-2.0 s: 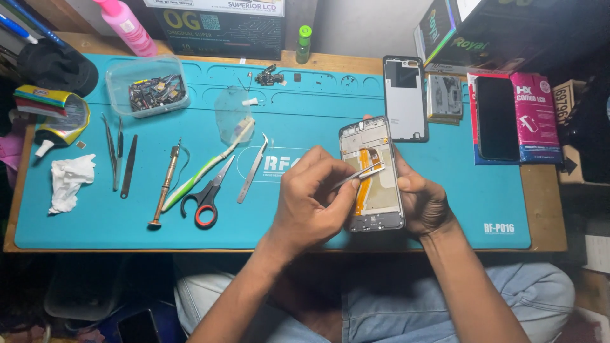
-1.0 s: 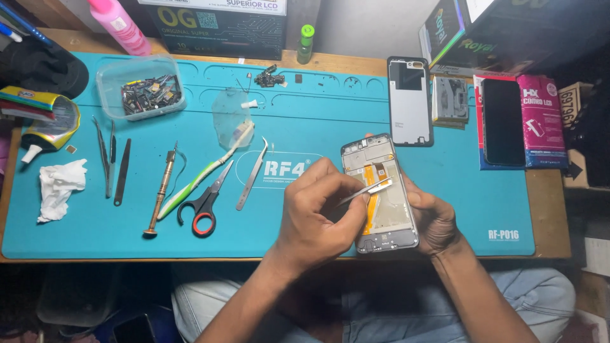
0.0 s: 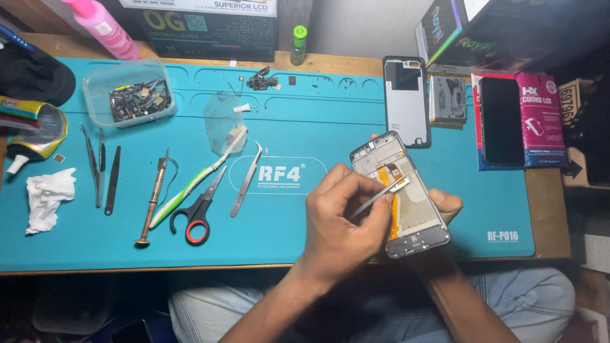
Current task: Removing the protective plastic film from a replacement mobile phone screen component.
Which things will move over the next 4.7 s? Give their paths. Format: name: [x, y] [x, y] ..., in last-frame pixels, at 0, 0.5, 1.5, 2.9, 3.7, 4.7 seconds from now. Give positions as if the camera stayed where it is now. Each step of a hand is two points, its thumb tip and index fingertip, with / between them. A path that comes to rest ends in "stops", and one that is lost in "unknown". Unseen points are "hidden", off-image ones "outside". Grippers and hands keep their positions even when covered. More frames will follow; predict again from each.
smartphone frame with black screen: [400, 195] [402, 197] [392, 186] [387, 195] [386, 190] [383, 185]
left hand: [381, 198]/[385, 195] [386, 197]/[386, 194] [386, 193]/[381, 185] [372, 202]/[375, 200] [379, 199]/[378, 201] [369, 204]/[368, 199]
right hand: [437, 197]/[385, 158] [439, 196]/[384, 159] [428, 181]/[389, 161] [399, 138]/[360, 135] [407, 164]/[370, 130] [413, 159]/[379, 175]

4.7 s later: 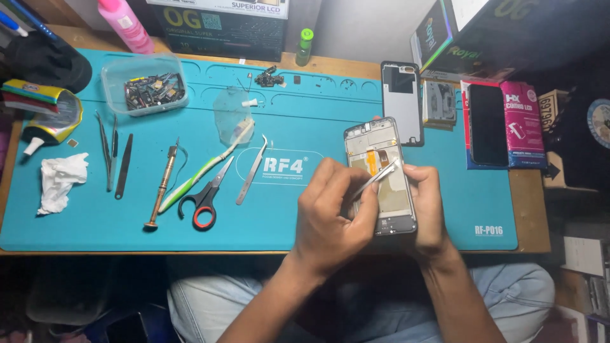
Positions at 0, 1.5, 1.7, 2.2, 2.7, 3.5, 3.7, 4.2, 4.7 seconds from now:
smartphone frame with black screen: [381, 176] [368, 187] [363, 179] [373, 175] [367, 172] [367, 175] [368, 176] [368, 178] [364, 179]
flat metal pry blade: [376, 178] [353, 184] [349, 176] [354, 174] hidden hidden hidden hidden hidden
left hand: [372, 187]/[372, 182] [364, 184]/[357, 186] [358, 176]/[352, 176] [364, 185]/[367, 177] [341, 181]/[339, 157] [344, 176]/[351, 161] [344, 176]/[352, 163] [345, 181]/[349, 169] [339, 176]/[344, 171]
right hand: [409, 152]/[377, 167] [390, 179]/[364, 130] [369, 183]/[378, 119] [368, 194]/[367, 155] [364, 201]/[368, 152] [358, 207]/[366, 161] [358, 207]/[368, 160] [356, 210]/[376, 148] [349, 211]/[379, 150]

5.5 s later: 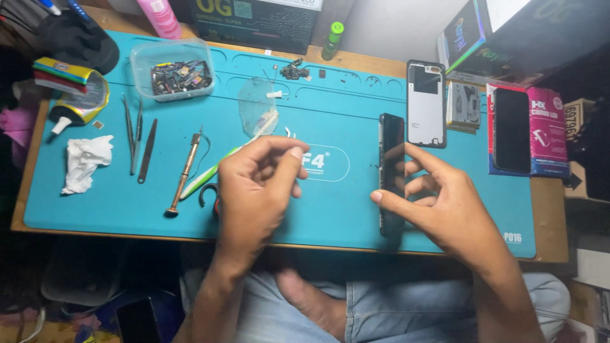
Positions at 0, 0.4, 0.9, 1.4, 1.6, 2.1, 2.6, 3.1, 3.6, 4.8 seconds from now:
smartphone frame with black screen: [392, 174] [401, 156] [420, 150] [395, 147] [404, 148] [403, 152] [401, 153] [402, 155] [404, 152] [411, 143]
flat metal pry blade: hidden hidden [400, 168] hidden hidden hidden hidden hidden hidden [466, 168]
translucent plastic sheet: [258, 107] [258, 107] [258, 107] [258, 107] [258, 107] [261, 97] [309, 121] [337, 144] [342, 148] [343, 161]
left hand: [299, 159]/[307, 151] [203, 164]/[206, 156] [171, 163]/[167, 156] [227, 158]/[224, 153] [245, 155]/[242, 150] [267, 132]/[264, 109] [322, 164]/[328, 149] [367, 167]/[364, 162] [373, 161]/[369, 153] [374, 161]/[368, 150]
right hand: [379, 205]/[399, 152] [398, 184]/[398, 129] [428, 178]/[405, 124] [390, 181]/[392, 119] [398, 183]/[400, 119] [396, 189]/[401, 122] [387, 187]/[403, 126] [379, 193]/[425, 121] [371, 187]/[434, 119] [372, 171]/[451, 113]

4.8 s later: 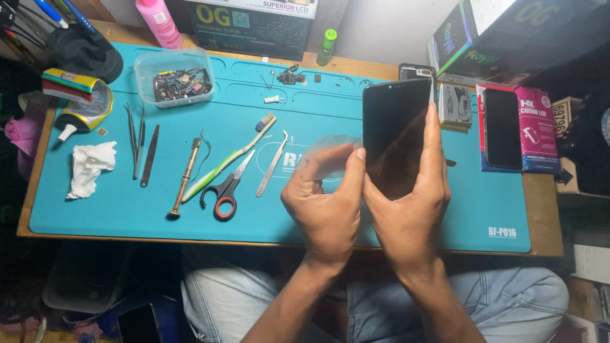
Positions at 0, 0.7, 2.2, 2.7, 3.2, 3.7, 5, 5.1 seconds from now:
smartphone frame with black screen: [396, 139] [395, 141] [393, 145] [405, 147] [406, 155] [391, 156] [393, 167] [394, 167]
flat metal pry blade: [448, 162] [451, 167] [446, 163] [422, 162] [396, 161] [387, 167] [390, 171] [391, 170]
translucent plastic sheet: [332, 160] [330, 167] [334, 170] [353, 167] [488, 143] [471, 147] [446, 169] [442, 169]
left hand: [360, 158]/[353, 147] [359, 160]/[354, 149] [361, 160]/[355, 152] [383, 171]/[370, 148] [386, 178]/[386, 157] [384, 176]/[385, 168] [376, 183]/[380, 179] [377, 184]/[379, 179]
right hand: [359, 168]/[431, 109] [353, 167]/[434, 115] [357, 169]/[429, 117] [369, 175]/[435, 123] [427, 172]/[387, 148] [418, 180]/[394, 165] [427, 157]/[392, 141] [428, 157]/[391, 142]

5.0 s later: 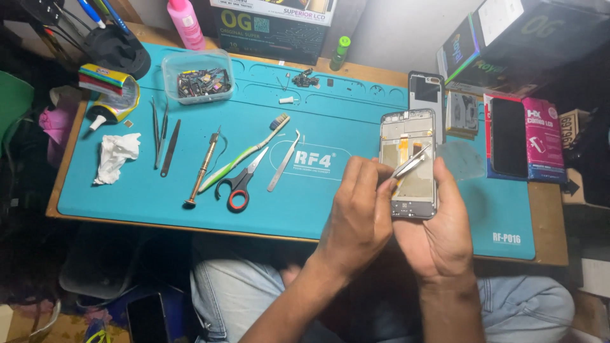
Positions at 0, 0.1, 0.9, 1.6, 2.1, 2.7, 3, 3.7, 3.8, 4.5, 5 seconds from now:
smartphone frame with black screen: [409, 164] [410, 163] [468, 137] [421, 147] [414, 165] [401, 154] stops
flat metal pry blade: [406, 167] [407, 165] [252, 139] [209, 157] stops
translucent plastic sheet: [460, 160] [456, 160] [453, 142] [450, 127] [369, 134] [356, 134] [357, 135] [354, 131] [356, 131] [355, 136] [353, 140]
left hand: [393, 175]/[396, 172] [393, 176]/[396, 172] [234, 168]/[238, 140] [417, 202]/[412, 156] [395, 193]/[390, 169] [372, 146]/[375, 149] [375, 145]/[377, 149] [377, 141]/[377, 148] [378, 141]/[378, 149] [377, 144]/[376, 152] [373, 151]/[372, 158]
right hand: [442, 155]/[408, 139] [443, 154]/[407, 140] [505, 138]/[460, 103] [433, 187]/[428, 147] [460, 128]/[410, 113] [441, 120]/[399, 98] [441, 122]/[400, 100] [439, 121]/[396, 104] stops

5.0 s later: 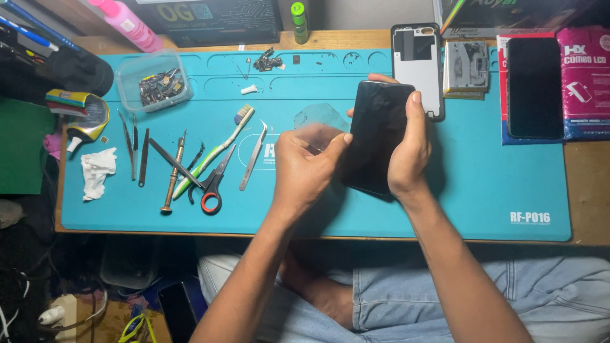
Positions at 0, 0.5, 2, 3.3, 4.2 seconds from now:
translucent plastic sheet: [321, 128] [323, 135] [326, 137] [326, 113] [330, 106]
left hand: [348, 137]/[346, 146] [347, 147]/[344, 154] [347, 144]/[349, 147] [346, 116]/[350, 120] [352, 115]/[355, 122]
right hand: [422, 95]/[372, 77] [423, 96]/[372, 76] [421, 96]/[383, 77] [417, 91]/[374, 76] [424, 89]/[384, 72]

